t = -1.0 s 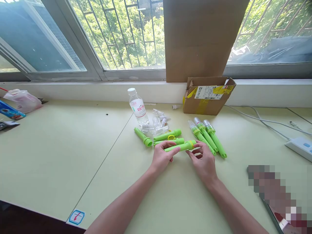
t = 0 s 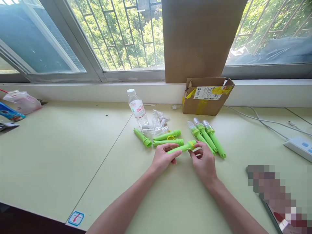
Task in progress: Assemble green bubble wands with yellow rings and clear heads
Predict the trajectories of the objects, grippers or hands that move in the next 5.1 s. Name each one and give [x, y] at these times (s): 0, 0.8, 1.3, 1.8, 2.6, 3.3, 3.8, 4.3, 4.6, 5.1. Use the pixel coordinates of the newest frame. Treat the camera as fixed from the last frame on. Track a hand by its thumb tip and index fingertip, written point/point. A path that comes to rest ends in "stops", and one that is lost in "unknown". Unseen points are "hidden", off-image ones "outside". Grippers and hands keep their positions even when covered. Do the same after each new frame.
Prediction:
green wand handle: [181, 148] [180, 150] [179, 151] [179, 150] [178, 148] [180, 150] [185, 156] [187, 157] [189, 158] [187, 156]
yellow ring: [192, 145] [189, 146] [188, 146] [188, 145] [184, 140] [186, 143] [191, 147] [196, 151] stops
left hand: [182, 151]/[180, 148] [183, 151]/[179, 153] [180, 149]/[178, 159] [182, 151]/[178, 159] [181, 149]/[181, 157] [185, 154]/[181, 151] [182, 158]/[183, 156] unknown
right hand: [190, 149]/[193, 148] [189, 151]/[191, 148] [189, 151]/[191, 150] [190, 151]/[190, 150] [189, 152]/[186, 144] [193, 150]/[191, 141] [182, 148]/[177, 139] [166, 135]/[164, 128] [160, 128]/[160, 124] [157, 125]/[159, 128]

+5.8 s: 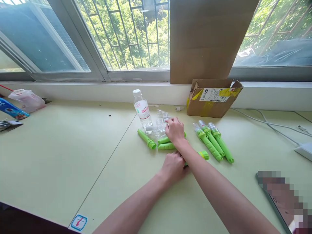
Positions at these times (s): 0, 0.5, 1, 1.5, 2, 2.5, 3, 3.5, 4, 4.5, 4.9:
green wand handle: [193, 159] [192, 161] [188, 154] [189, 160] [189, 160] [187, 161] [184, 157] [182, 156] [177, 158] [177, 157] [179, 155]
yellow ring: [203, 155] [204, 159] [197, 148] [199, 157] [197, 156] [194, 158] [185, 155] [184, 152] [178, 153] [179, 153] [182, 150]
white light module with red button: [167, 124] [195, 128] [212, 147] [212, 154] [207, 154] [210, 153] [195, 152] [187, 143] [182, 142] [182, 142] [186, 139]
clear plastic wand head: hidden hidden hidden hidden hidden hidden hidden hidden hidden [167, 128] [192, 128]
left hand: [188, 163]/[189, 159] [189, 163]/[186, 163] [190, 157]/[186, 156] [195, 165]/[186, 162] [193, 164]/[185, 165] [192, 164]/[191, 159] [190, 159]/[193, 155] [188, 158]/[184, 156] [184, 158]/[178, 158] [184, 157]/[178, 158] [186, 156]/[180, 157]
right hand: [168, 125]/[165, 123] [202, 126]/[200, 130] [221, 140]/[217, 150] [216, 142]/[212, 151] [208, 143]/[205, 151] [198, 149]/[192, 153] [190, 154]/[184, 142] [190, 133]/[187, 129] [162, 136]/[163, 130] [165, 131]/[167, 124] [192, 126]/[192, 120]

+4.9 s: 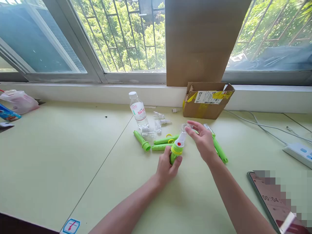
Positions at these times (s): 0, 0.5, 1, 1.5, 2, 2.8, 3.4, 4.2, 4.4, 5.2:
green wand handle: [174, 155] [176, 155] [180, 160] [182, 158] [182, 157] [184, 159] [184, 158] [183, 157] [182, 157] [187, 163]
yellow ring: [176, 151] [179, 150] [185, 155] [186, 153] [188, 153] [191, 157] [191, 156] [189, 153] [188, 154] [192, 159]
white light module with red button: [181, 140] [183, 140] [190, 148] [193, 146] [197, 147] [202, 153] [202, 153] [200, 149] [198, 147] [201, 152]
clear plastic wand head: [187, 129] [189, 132] [195, 142] [196, 143] [200, 146] [208, 152] [206, 153] [204, 148] [202, 146] [203, 150]
left hand: [180, 157]/[175, 157] [181, 157]/[179, 158] [186, 161]/[181, 164] [185, 160]/[184, 162] [185, 160]/[184, 150] [184, 160]/[187, 152] [184, 160]/[187, 151] [185, 161]/[186, 150] [185, 160]/[186, 151] [193, 165]/[192, 170]
right hand: [186, 127]/[186, 121] [188, 136]/[188, 125] [188, 135]/[185, 130] [203, 134]/[194, 127] [206, 140]/[201, 130] [203, 141]/[204, 144] [205, 140]/[202, 142] [205, 143]/[201, 139] [200, 146]/[198, 135] [197, 148]/[196, 144]

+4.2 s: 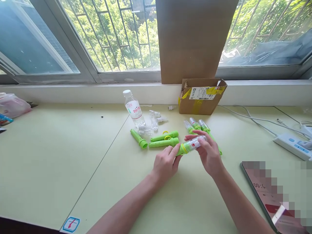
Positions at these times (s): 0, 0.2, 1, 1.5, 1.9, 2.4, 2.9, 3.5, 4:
green wand handle: [179, 152] [178, 152] [182, 157] [183, 171] [181, 172] [184, 166] [184, 167] [185, 170] [186, 170]
yellow ring: [184, 148] [183, 149] [187, 154] [192, 161] [191, 160] [191, 161] [190, 162] [192, 163] [194, 164]
white light module with red button: [195, 144] [193, 142] [195, 147] [200, 152] [199, 152] [199, 155] hidden hidden hidden
clear plastic wand head: [197, 142] [196, 140] [197, 144] [200, 151] [200, 151] [200, 153] [199, 154] [200, 157] [202, 159]
left hand: [181, 155]/[181, 146] [180, 155]/[181, 146] [187, 158]/[187, 164] [194, 166]/[186, 175] [194, 167]/[185, 175] [190, 168]/[184, 172] [189, 169]/[184, 173] [193, 171]/[186, 176] [197, 171]/[188, 179]
right hand: [198, 137]/[195, 134] [193, 140]/[192, 130] [191, 142]/[190, 139] [197, 139]/[201, 150] [200, 138]/[201, 146] [199, 138]/[205, 148] [196, 141]/[204, 149] [198, 140]/[208, 152] [203, 140]/[212, 152]

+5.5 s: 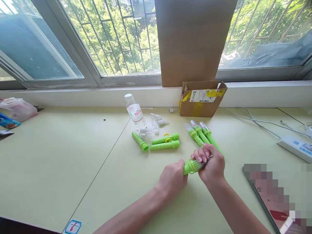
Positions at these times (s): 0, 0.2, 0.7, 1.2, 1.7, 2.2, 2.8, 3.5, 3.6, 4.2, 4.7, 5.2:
green wand handle: [185, 169] [185, 168] [178, 159] [195, 147] [193, 147] [192, 143] stops
yellow ring: [192, 167] [191, 165] [178, 149] [193, 139] [188, 139] [188, 138] [186, 139] stops
white light module with red button: [203, 161] [201, 159] [178, 137] [190, 129] [184, 133] [183, 132] [181, 133] stops
clear plastic wand head: [204, 160] [203, 157] [178, 135] [189, 128] [183, 132] [183, 132] [180, 132] stops
green wand handle: [165, 146] [165, 146] [165, 146] [165, 146] [165, 146] [165, 146] [165, 146] [171, 154] [172, 154] [175, 154] [173, 152] [172, 152]
yellow ring: [168, 140] [168, 140] [168, 140] [168, 140] [168, 140] [168, 140] [168, 140] [177, 146] [180, 146] [182, 148] [191, 143] [189, 150]
left hand: [183, 174]/[184, 173] [183, 173]/[183, 173] [189, 165]/[184, 152] [188, 168]/[189, 161] [185, 164]/[186, 159] [185, 164]/[186, 159] [174, 153]/[172, 143] [177, 157]/[178, 152] [178, 157]/[180, 152] [176, 157]/[183, 154] [178, 154]/[181, 149] [176, 153]/[180, 149]
right hand: [202, 144]/[210, 158] [203, 141]/[208, 156] [174, 154]/[175, 145] [191, 147]/[195, 135] [194, 150]/[190, 138] [194, 148]/[189, 141] [188, 154]/[182, 149] [188, 155]/[181, 147] [189, 155]/[182, 145] [187, 156]/[182, 149] [191, 151]/[190, 144] [189, 153]/[187, 152]

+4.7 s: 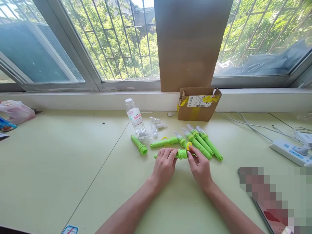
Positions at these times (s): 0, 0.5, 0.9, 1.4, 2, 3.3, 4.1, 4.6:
green wand handle: [172, 155] [170, 155] [171, 155] [172, 157] [173, 159] [177, 158] [176, 158] [174, 158]
yellow ring: [189, 146] [186, 153] [186, 153] [187, 153] stops
right hand: [189, 154]/[187, 147] [187, 156]/[184, 155] [186, 155]/[188, 149] unknown

